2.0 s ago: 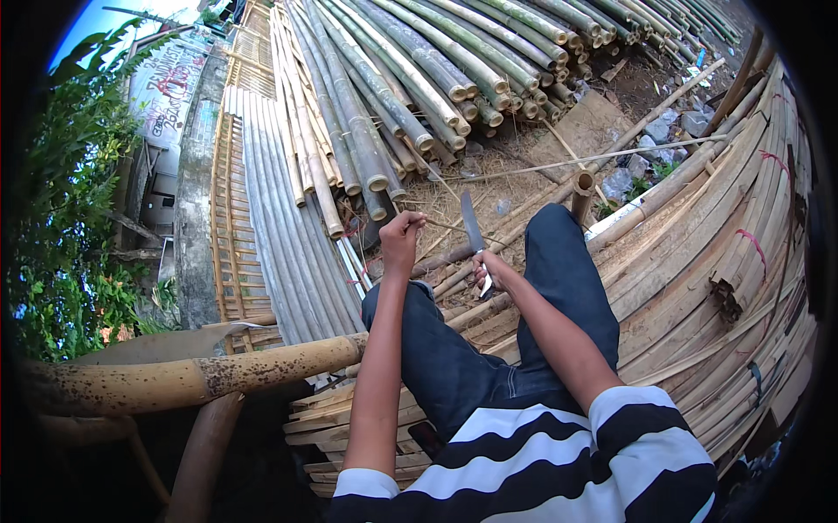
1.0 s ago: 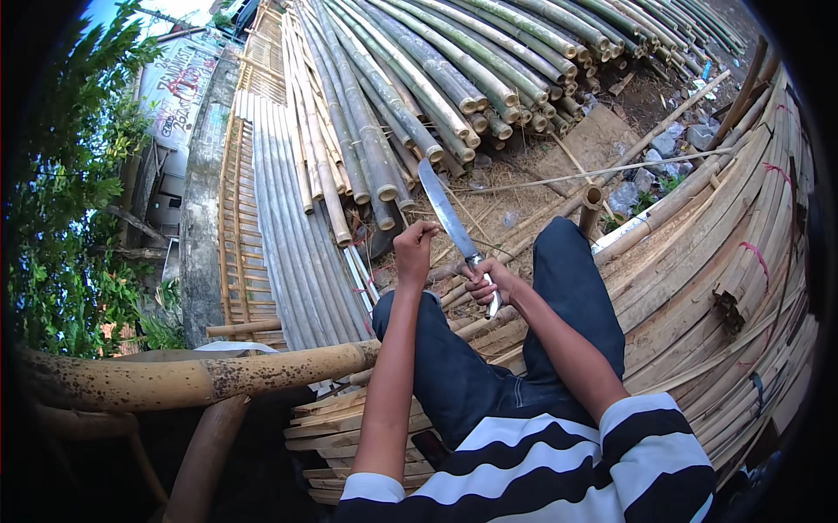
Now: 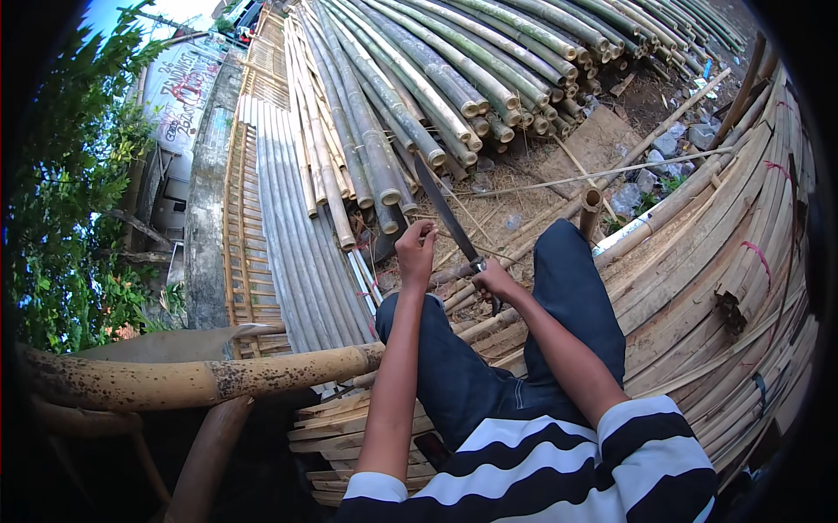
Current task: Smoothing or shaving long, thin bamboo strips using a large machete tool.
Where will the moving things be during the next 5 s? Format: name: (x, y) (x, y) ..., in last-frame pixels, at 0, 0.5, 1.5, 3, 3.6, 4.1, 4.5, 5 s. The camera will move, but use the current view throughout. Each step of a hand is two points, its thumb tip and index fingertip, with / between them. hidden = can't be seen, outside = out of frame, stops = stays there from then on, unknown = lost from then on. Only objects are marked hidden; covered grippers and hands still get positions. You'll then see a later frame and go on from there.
machete with silver handle: (460, 235) (476, 249) (456, 234) (473, 240) (476, 237) (481, 242) (469, 231) (476, 234)
left hand: (433, 229)/(432, 224) (436, 227)/(433, 227) (438, 229)/(431, 235) (447, 231)/(438, 238) (443, 229)/(440, 230) (444, 227)/(444, 225) (445, 228)/(445, 228) (452, 228)/(450, 230)
right hand: (475, 281)/(481, 282) (483, 284)/(486, 285) (474, 284)/(481, 282) (480, 277)/(484, 275) (486, 242)/(474, 261) (486, 249)/(482, 266) (479, 244)/(477, 265) (481, 242)/(479, 262)

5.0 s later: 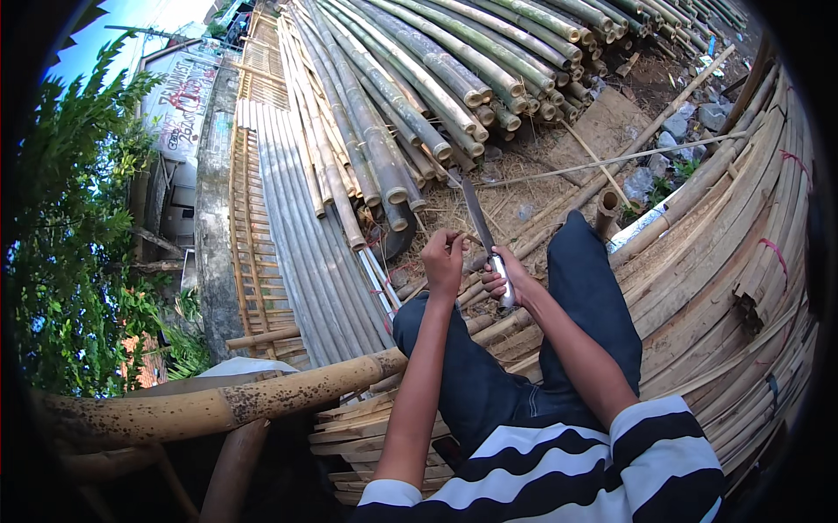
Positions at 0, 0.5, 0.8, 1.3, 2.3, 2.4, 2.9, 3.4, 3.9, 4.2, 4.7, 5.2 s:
machete with silver handle: (486, 238) (489, 240) (473, 224) (487, 232) (534, 219) (542, 229) (533, 241) (515, 250) (501, 244) (521, 262) (517, 251) (508, 241)
thin bamboo strip: (474, 239) (479, 238) (470, 238) (485, 244) (495, 256) (493, 255) (485, 257) (490, 254) (486, 251) (490, 253) (489, 254) (491, 263)
left hand: (461, 235)/(459, 238) (463, 234)/(462, 236) (464, 231)/(463, 234) (475, 234)/(476, 233) (480, 230)/(477, 221) (474, 229)/(473, 219) (460, 228)/(457, 223) (460, 231)/(459, 222) (462, 231)/(462, 224) (471, 231)/(469, 223) stops
right hand: (492, 246)/(490, 267) (494, 245)/(493, 266) (484, 231)/(484, 256) (500, 233)/(503, 255) (542, 219)/(541, 243) (549, 231)/(549, 253) (535, 246)/(540, 267) (520, 269)/(525, 278) (512, 281)/(521, 283) (520, 281)/(525, 283) (518, 272)/(525, 278) (518, 279)/(525, 276)

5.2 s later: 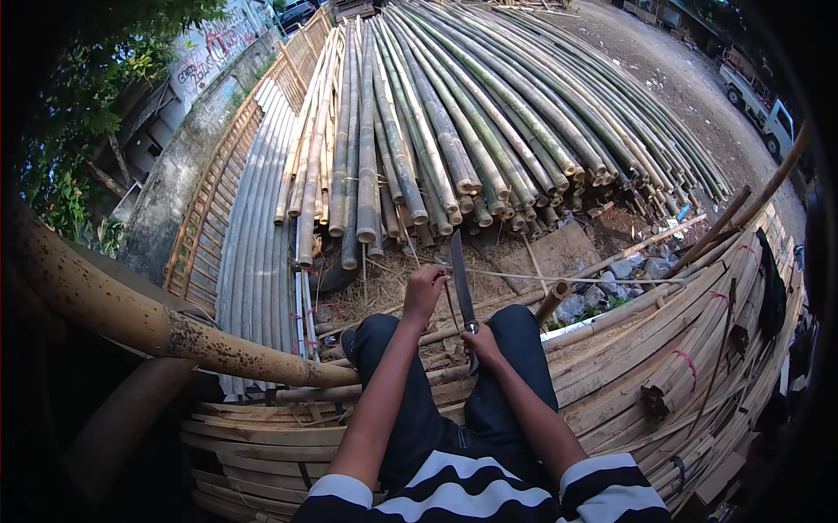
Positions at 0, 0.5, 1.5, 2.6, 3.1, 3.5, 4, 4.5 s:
machete with silver handle: (465, 301) (457, 295) (461, 300) (449, 305) (465, 308) (462, 309) (461, 287) (447, 296)
thin bamboo strip: (452, 309) (448, 307) (458, 303) (442, 311) (442, 304) stops
left hand: (448, 277)/(443, 271) (446, 286)/(444, 281) (453, 288)/(447, 285) (423, 308)/(423, 304) (421, 293)/(424, 284) (409, 283)/(409, 276) (410, 283)/(410, 279) (420, 286)/(418, 281)
right hand: (462, 334)/(468, 334) (459, 339)/(466, 334) (457, 335)/(463, 334) (449, 341)/(453, 342) (456, 333)/(458, 337) (455, 338)/(459, 342) (457, 323)/(460, 329) (450, 337)/(459, 340)

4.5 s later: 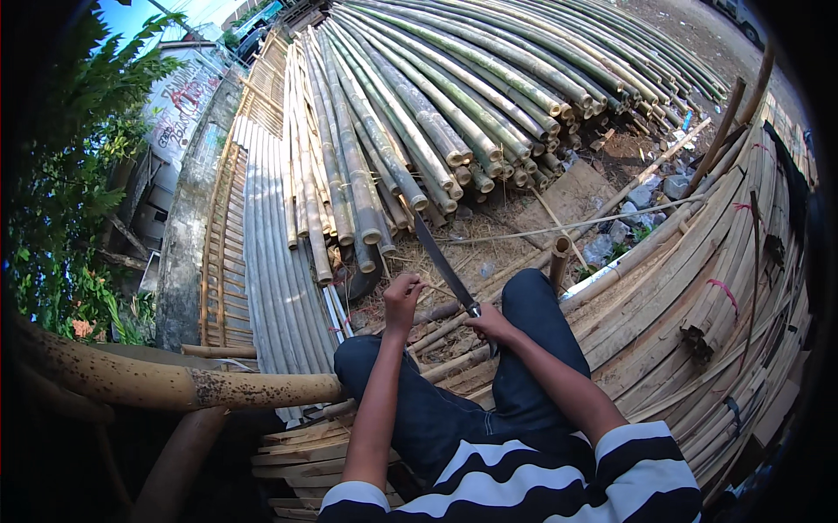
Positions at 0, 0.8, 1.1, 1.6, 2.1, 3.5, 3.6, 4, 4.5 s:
machete with silver handle: (453, 281) (465, 299) (455, 284) (459, 286) (464, 286) (466, 286) (468, 293) (469, 291) (464, 284)
thin bamboo strip: (443, 292) (445, 304) (439, 305) (440, 313) (444, 309) (445, 295) stops
left hand: (419, 281)/(416, 277) (440, 289)/(432, 285) (437, 288)/(430, 282) (442, 285)/(435, 281) (447, 277)/(439, 274) (441, 272)/(434, 269) stops

